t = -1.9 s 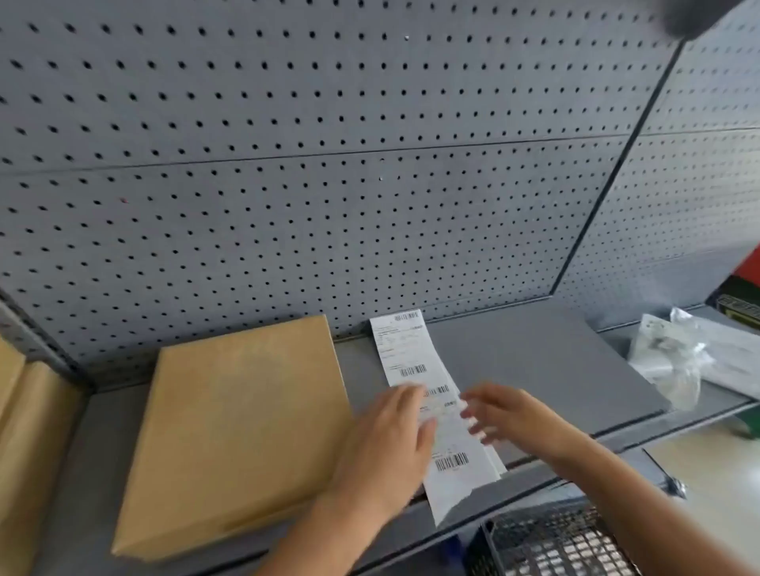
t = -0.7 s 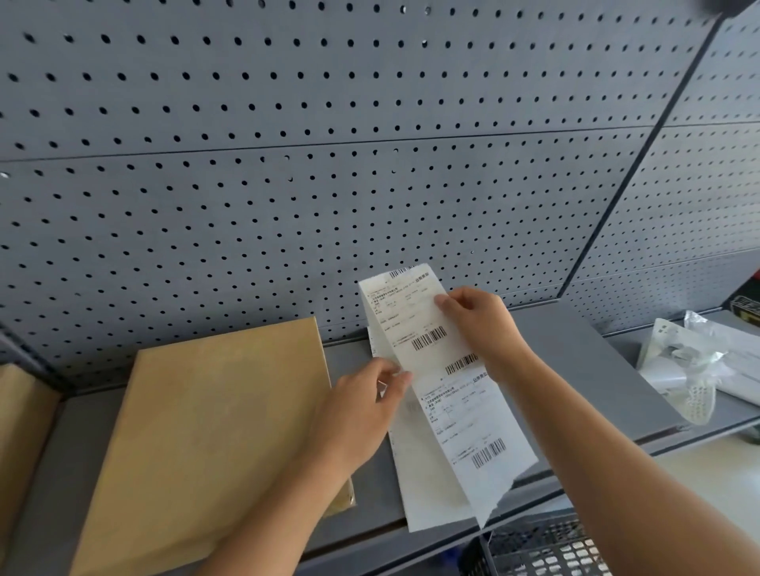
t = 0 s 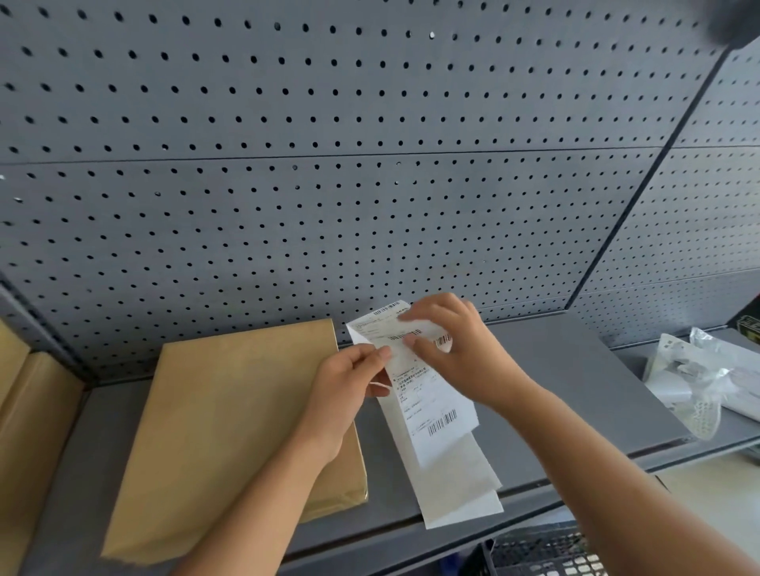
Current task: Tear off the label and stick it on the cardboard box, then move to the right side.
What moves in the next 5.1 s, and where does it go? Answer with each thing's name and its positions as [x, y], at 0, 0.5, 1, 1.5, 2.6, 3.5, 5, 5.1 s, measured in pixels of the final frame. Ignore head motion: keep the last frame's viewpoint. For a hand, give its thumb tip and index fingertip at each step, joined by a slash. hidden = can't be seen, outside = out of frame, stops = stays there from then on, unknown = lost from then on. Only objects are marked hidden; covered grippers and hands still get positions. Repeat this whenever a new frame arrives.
white barcode shipping label: [427, 394] [416, 386] [422, 400] [417, 403] [416, 407] [409, 403] [399, 382] [373, 390]
white barcode shipping label: [382, 324] [402, 324] [406, 326] [396, 327] [404, 327] [412, 323] [410, 371] [410, 371]
left hand: [385, 351]/[396, 359] [387, 343]/[397, 354] [393, 345]/[400, 357] [387, 357]/[396, 361] [386, 358]/[393, 365] [403, 350]/[410, 369] [355, 341]/[373, 341] [365, 366]/[371, 358]
right hand: [405, 343]/[400, 324] [403, 357]/[400, 346] [414, 357]/[415, 357] [407, 367]/[400, 352] [405, 368]/[400, 367] [429, 346]/[421, 341] [429, 285]/[395, 269] [402, 288]/[368, 272]

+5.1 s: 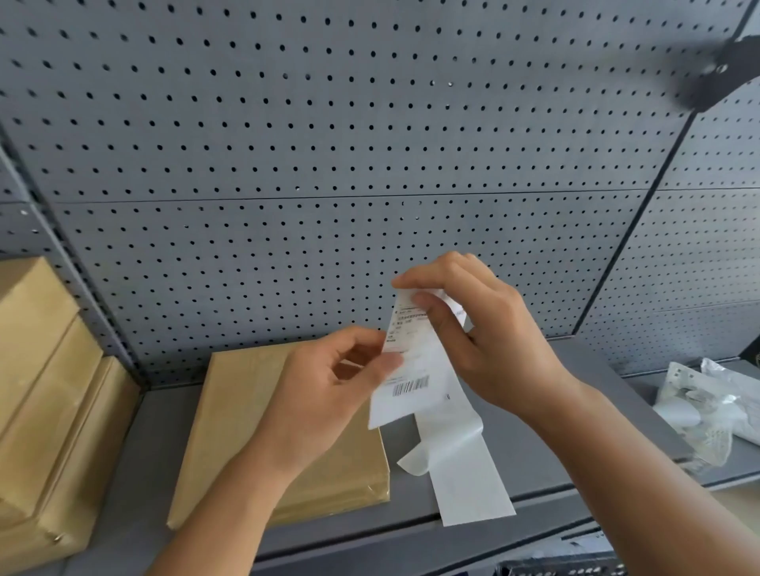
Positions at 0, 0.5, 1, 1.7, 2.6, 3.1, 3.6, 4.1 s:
white barcode shipping label: [413, 354] [306, 365] [267, 398] [288, 406] [283, 424] [290, 409] [279, 404] [275, 414]
left hand: [399, 354]/[403, 349] [267, 358]/[277, 355] [229, 394]/[240, 396] [256, 397]/[253, 384] [273, 391]/[278, 358] [258, 388]/[257, 356] [268, 423]/[271, 382] [258, 447]/[266, 399]
right hand: [428, 295]/[403, 283] [338, 332]/[328, 328] [303, 383]/[296, 395] [317, 387]/[321, 374] [282, 391]/[279, 364] [310, 384]/[319, 356] [274, 427]/[285, 386] [277, 456]/[285, 405]

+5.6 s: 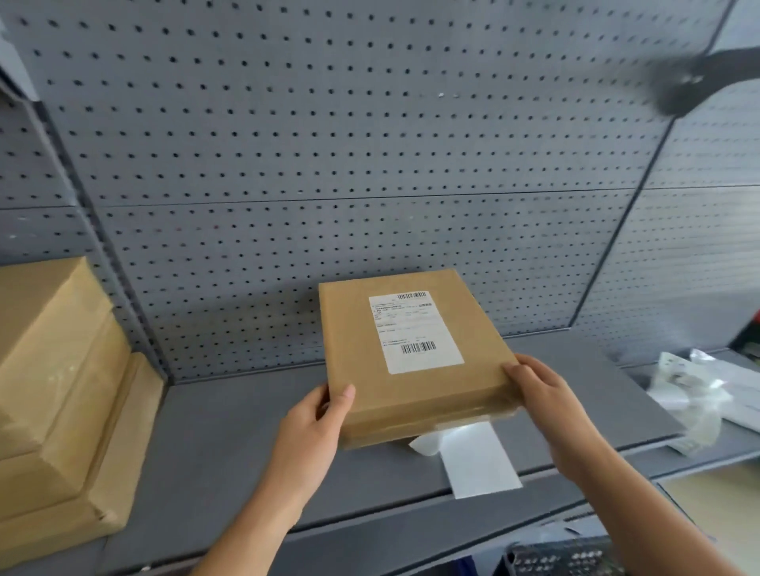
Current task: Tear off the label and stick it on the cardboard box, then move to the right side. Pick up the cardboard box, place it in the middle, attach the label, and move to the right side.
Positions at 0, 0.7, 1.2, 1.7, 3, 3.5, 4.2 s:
brown cardboard box: [413, 354] [574, 361] [576, 373] [585, 370] stops
brown cardboard box: [36, 338] [36, 338] [36, 338] [36, 338] outside [0, 357] [328, 370]
white barcode shipping label: [413, 331] [584, 342] [585, 354] stops
left hand: [348, 386]/[361, 385] [551, 374]/[545, 382] [549, 379]/[517, 369] [372, 285]/[346, 265] outside outside [250, 381]/[250, 370]
right hand: [509, 363]/[495, 358] [681, 378]/[661, 375] [675, 377]/[665, 369] [480, 298]/[477, 281] outside/[21, 312] [122, 315]/[104, 304] [391, 355]/[380, 333]

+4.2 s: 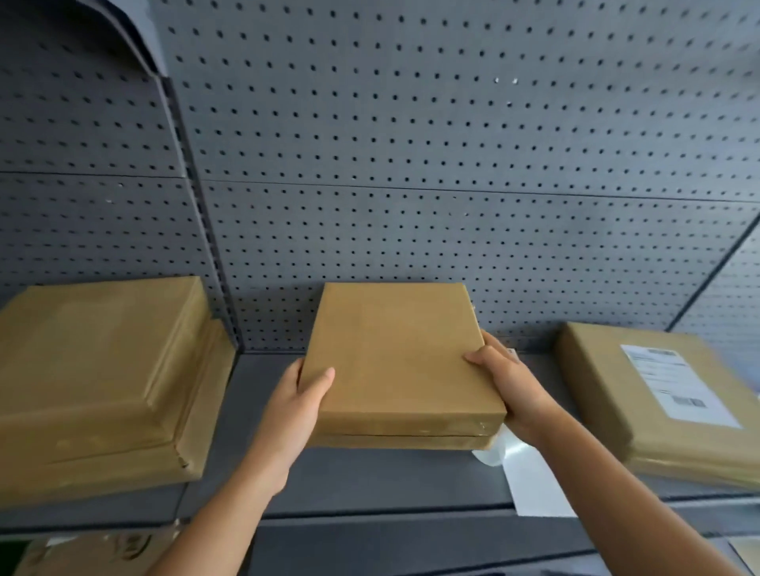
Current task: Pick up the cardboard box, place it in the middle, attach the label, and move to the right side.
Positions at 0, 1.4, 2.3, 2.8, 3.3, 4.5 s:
brown cardboard box: [400, 362] [399, 398] stops
white barcode shipping label: [499, 374] [499, 374] [515, 349] [511, 349] [506, 349] [512, 356]
white label backing strip: [532, 473] [532, 473] [546, 422] [540, 422] [532, 430] [541, 438]
left hand: [329, 363]/[326, 352] [509, 389]/[509, 359] [512, 367]/[506, 355] [507, 375]/[498, 355] [510, 370]/[498, 355] [522, 391]/[505, 362]
right hand: [468, 357]/[456, 332] [540, 421]/[559, 409] [571, 389]/[570, 362] [573, 389]/[567, 366] [528, 388]/[524, 379] [532, 378]/[531, 383]

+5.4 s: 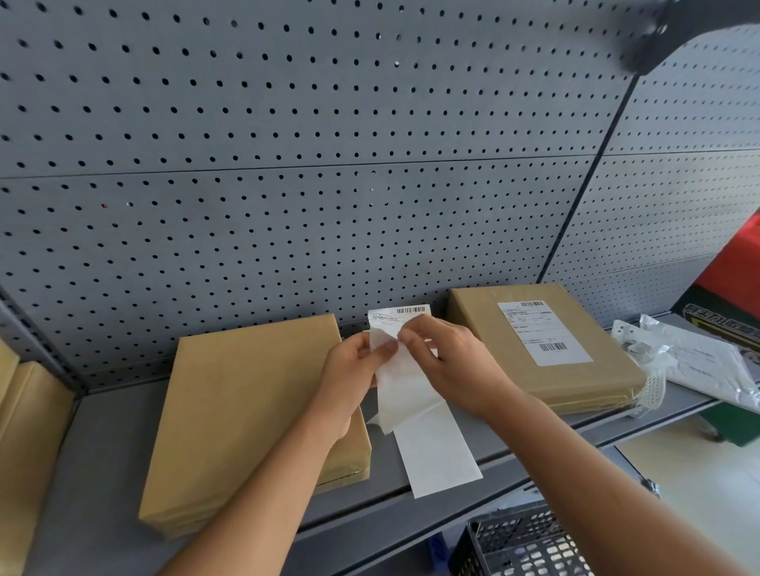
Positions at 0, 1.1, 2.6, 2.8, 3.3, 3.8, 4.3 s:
white barcode shipping label: [399, 323] [420, 308] [307, 333] [261, 363] [238, 388] [254, 385] [261, 394]
white label backing strip: [418, 404] [421, 380] [375, 409] stops
left hand: [394, 340]/[397, 334] [410, 319]/[408, 323] [281, 334]/[297, 340] [233, 352]/[246, 360] [199, 382]/[215, 389] [222, 379]/[213, 405] [231, 387]/[212, 406]
right hand: [402, 334]/[404, 340] [438, 280]/[434, 282] [309, 372]/[301, 365] [280, 396]/[286, 347] [282, 368]/[278, 374] [293, 363]/[292, 367] [303, 372]/[302, 375]

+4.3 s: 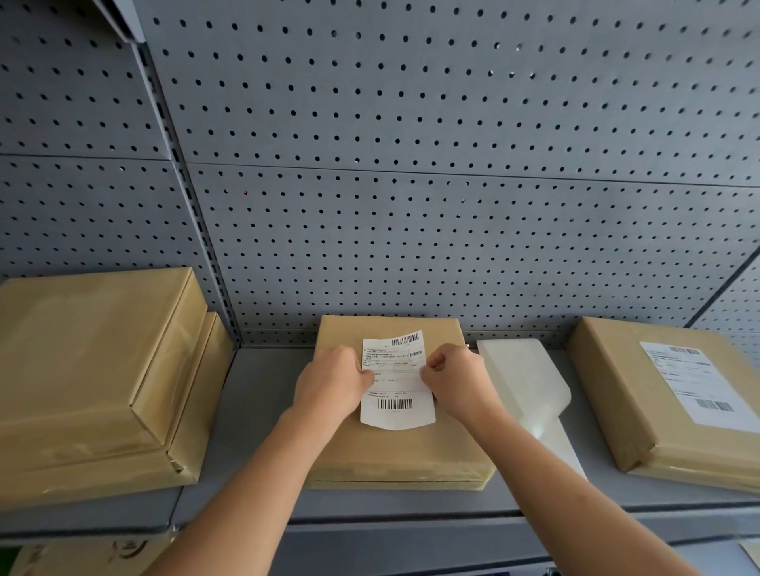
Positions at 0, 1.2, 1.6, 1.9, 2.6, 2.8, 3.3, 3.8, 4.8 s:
brown cardboard box: [395, 404] [395, 404] [395, 404] [395, 404] [395, 404] [395, 404] [394, 406] [395, 400] [738, 345]
white barcode shipping label: [698, 385] [698, 385] [698, 385] [698, 385] [698, 385] [698, 385] [698, 385] [698, 385] [698, 316]
white barcode shipping label: [395, 381] [397, 383] [394, 372] [394, 385] [396, 387] [396, 387] [394, 388] [396, 383] [758, 323]
left hand: [368, 369]/[352, 382] [373, 360]/[368, 327] [385, 391]/[389, 353] [377, 394]/[378, 354] [380, 447]/[382, 397] [363, 451]/[360, 393] [315, 420]/[302, 400] [336, 422]/[330, 403] [686, 365]/[640, 334]
right hand: [433, 369]/[431, 372] [423, 363]/[429, 335] [393, 394]/[390, 357] [413, 402]/[410, 362] [385, 461]/[394, 417] [419, 458]/[423, 414] [479, 434]/[497, 407] [454, 426]/[461, 405] outside

